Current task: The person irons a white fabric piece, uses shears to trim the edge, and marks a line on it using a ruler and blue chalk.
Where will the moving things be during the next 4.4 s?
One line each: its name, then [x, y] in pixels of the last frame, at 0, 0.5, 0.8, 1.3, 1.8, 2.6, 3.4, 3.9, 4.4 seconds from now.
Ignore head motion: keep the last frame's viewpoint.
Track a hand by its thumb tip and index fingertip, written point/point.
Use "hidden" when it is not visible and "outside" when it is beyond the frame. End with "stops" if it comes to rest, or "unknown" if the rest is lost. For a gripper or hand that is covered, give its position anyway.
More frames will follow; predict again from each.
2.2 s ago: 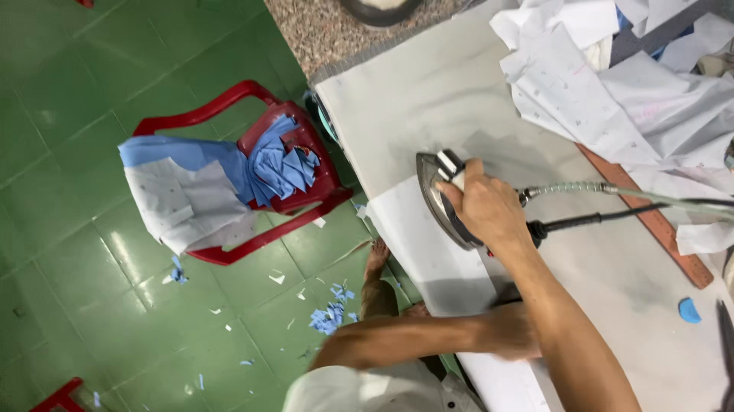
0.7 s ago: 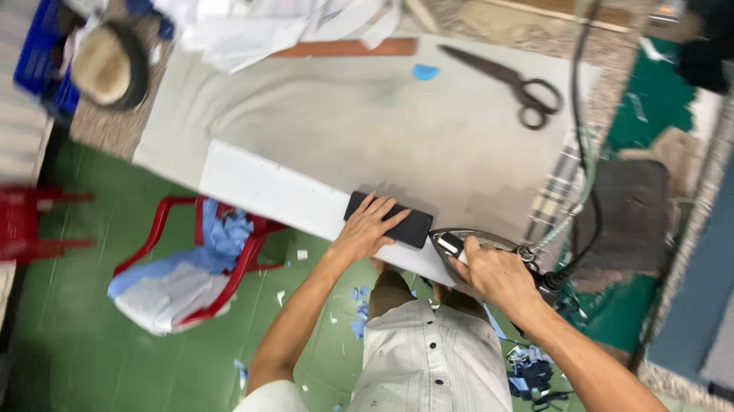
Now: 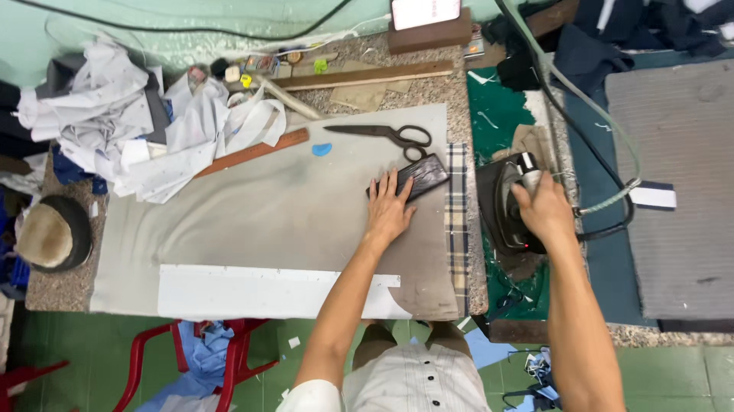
black rectangular pressing block: [411, 181] [415, 165] [417, 164] [417, 164] [417, 164] [417, 164] [417, 164] [427, 162] [432, 200]
white patterned fabric panel: [281, 292] [281, 292] [285, 295] [270, 299] [213, 177] [285, 240] [281, 247] stops
left hand: [414, 208]/[412, 179] [392, 196]/[397, 176] [234, 254]/[232, 247] [154, 290]/[153, 294] [13, 178]/[5, 163] [173, 297]/[159, 280] [219, 266]/[211, 242] [411, 186]/[403, 152] [428, 223]/[416, 187]
right hand: [516, 186]/[545, 177] [411, 244]/[419, 225] [363, 278]/[362, 266] [361, 286]/[364, 280] [358, 177]/[351, 173] [350, 305]/[358, 290] [315, 279]/[318, 261] [512, 235]/[543, 206] [515, 188]/[530, 193]

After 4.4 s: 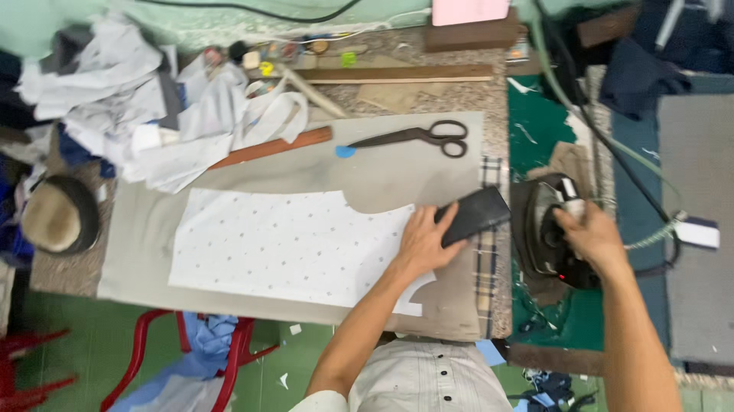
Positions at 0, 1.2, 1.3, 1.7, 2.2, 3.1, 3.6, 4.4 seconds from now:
corded steam iron: [555, 230] [168, 226] [168, 215] [193, 210] [313, 231] [399, 239] [274, 287] [411, 317]
black rectangular pressing block: [468, 216] [180, 278] [184, 272] [176, 247] [246, 209] [284, 238] [218, 268] [334, 289]
left hand: [463, 242]/[455, 203] [181, 294]/[172, 274] [184, 288]/[178, 267] [183, 260]/[173, 240] [249, 227]/[254, 205] [288, 258]/[293, 229] [220, 288]/[234, 255] [334, 302]/[352, 275]
right hand: [557, 212]/[572, 217] [157, 231]/[172, 213] [157, 216]/[174, 201] [181, 197]/[203, 194] [310, 209]/[331, 219] [389, 225]/[416, 227] [252, 308]/[264, 285] [397, 328]/[410, 307]

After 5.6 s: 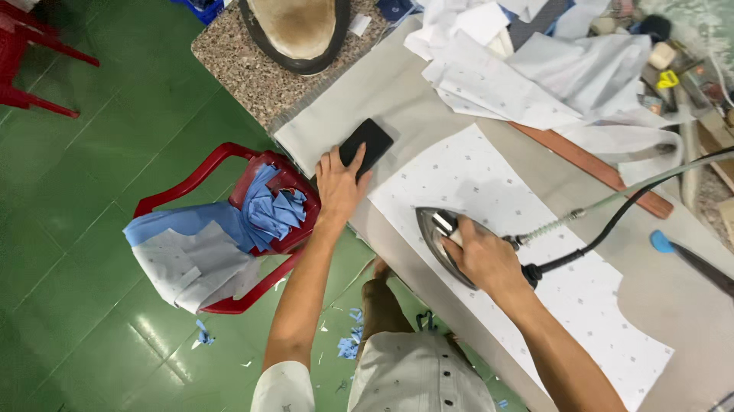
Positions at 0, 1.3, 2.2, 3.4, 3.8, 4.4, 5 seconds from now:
corded steam iron: [459, 245] [592, 352] outside outside stops
black rectangular pressing block: [358, 153] [322, 123] stops
white patterned fabric panel: [522, 257] [538, 297] [545, 308] stops
large dark tailor's shears: [705, 270] [705, 270] [705, 270] [718, 322] outside outside [528, 407]
left hand: [369, 172]/[363, 145] [518, 290]/[528, 293] outside/[653, 386] [567, 375]/[568, 337] [560, 380]/[565, 337] [543, 354]/[555, 356] [548, 356]/[554, 359]
right hand: [444, 242]/[460, 222] [672, 366]/[675, 385] outside [728, 365]/outside outside outside outside

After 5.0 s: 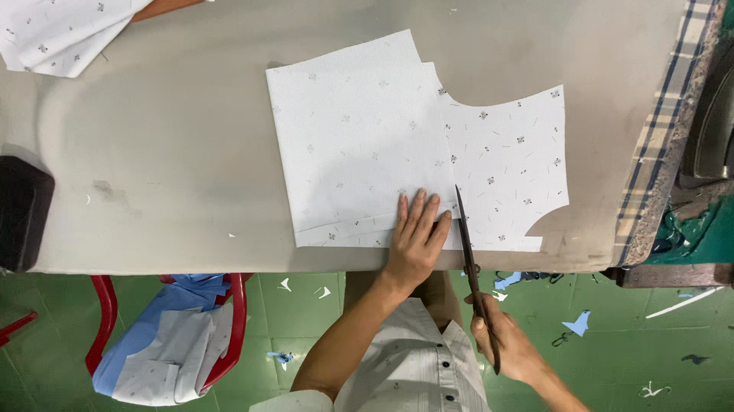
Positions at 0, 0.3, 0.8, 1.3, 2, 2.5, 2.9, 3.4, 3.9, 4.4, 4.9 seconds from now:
large dark tailor's shears: [471, 272] [470, 272] [472, 269] [467, 247] [466, 226] [467, 209] [467, 203] [468, 193] [467, 178] [466, 162] [461, 149]
right hand: [475, 319]/[462, 305] [475, 318]/[463, 305] [476, 315]/[463, 305] [469, 295]/[460, 285] [463, 274]/[453, 254] [464, 258]/[464, 260] [469, 251]/[464, 250] [473, 243]/[463, 237] [470, 222]/[468, 235] [469, 206]/[469, 222] [465, 190]/[464, 212]

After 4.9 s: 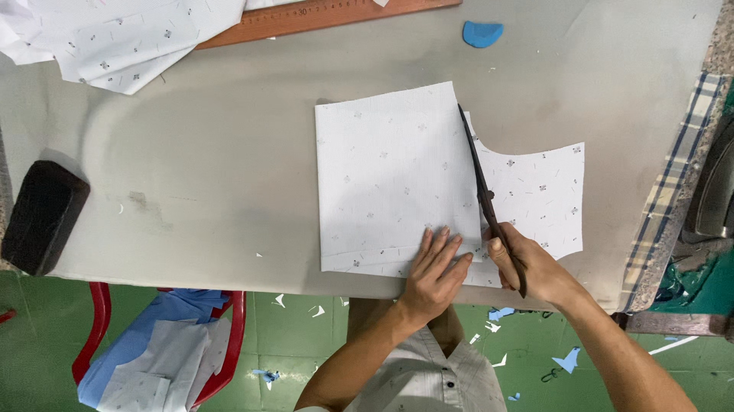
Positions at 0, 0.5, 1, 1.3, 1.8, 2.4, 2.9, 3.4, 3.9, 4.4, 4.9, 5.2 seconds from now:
white patterned fabric panel: [445, 197] [445, 197] [445, 197] [445, 197] [397, 189] [392, 199] stops
large dark tailor's shears: [485, 195] [479, 189] [633, 71] stops
wooden ruler: [317, 17] [317, 17] [317, 17] [317, 17] [317, 17] [317, 17] [317, 17] [320, 32] [373, 166] [360, 272] [441, 242] [453, 241]
blue tailor's chalk: [482, 33] [482, 33] [482, 33] [482, 33] [482, 33] [482, 33] [478, 36] [551, 105] [553, 249] [598, 283] [529, 318] [520, 304]
left hand: [467, 260]/[473, 256] [465, 259]/[471, 256] [472, 256]/[475, 247] [469, 255]/[472, 246] [208, 245]/[223, 248] [325, 252]/[300, 212] [313, 134]/[309, 115] [314, 42]/[317, 31] [354, 229]/[365, 201] [297, 283]/[312, 258] [426, 244]/[444, 232] [435, 244]/[450, 228]
right hand: [489, 234]/[483, 253] [491, 228]/[479, 249] [629, 137]/[647, 102] [591, 220]/[605, 199] [530, 283]/[548, 261] [489, 249]/[510, 217] [480, 60]/[489, 27] [544, 108]/[561, 101] [549, 258]/[554, 251] [598, 291]/[596, 280] [530, 321]/[531, 317] [516, 307]/[527, 303]

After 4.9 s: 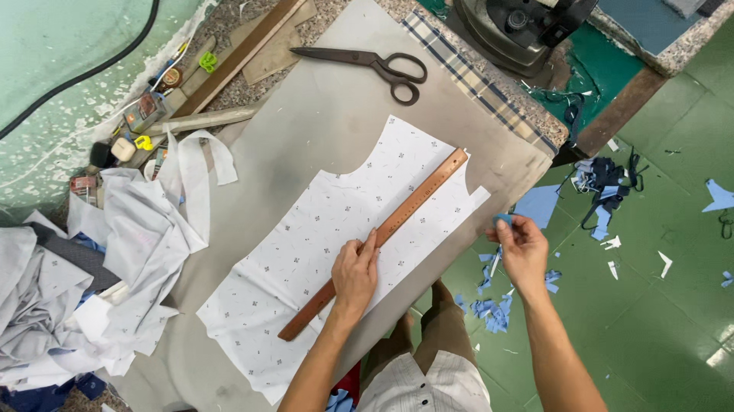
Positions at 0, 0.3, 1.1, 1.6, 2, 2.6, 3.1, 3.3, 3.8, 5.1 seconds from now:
wooden ruler: [375, 243] [382, 234] [373, 234] [373, 235] [373, 234] [373, 236] [322, 250] [380, 280] [429, 282] [433, 280]
blue tailor's chalk: [503, 222] [480, 221] [397, 229] [393, 228] [392, 234] [424, 232] [417, 184] [400, 201] [398, 225] [402, 223]
left hand: [374, 252]/[375, 234] [380, 246]/[378, 228] [375, 242]/[375, 226] [373, 243]/[373, 228] [373, 242]/[372, 227] [374, 244]/[373, 227] [333, 265]/[329, 254] [407, 302]/[385, 297] [462, 304]/[438, 302] [464, 302]/[442, 299]
right hand: [499, 224]/[501, 220] [475, 226]/[479, 216] [401, 232]/[396, 226] [398, 232]/[393, 226] [394, 238]/[390, 232] [423, 238]/[417, 230] [415, 190]/[415, 186] [400, 207]/[393, 198] [400, 231]/[387, 220] [407, 228]/[394, 219]

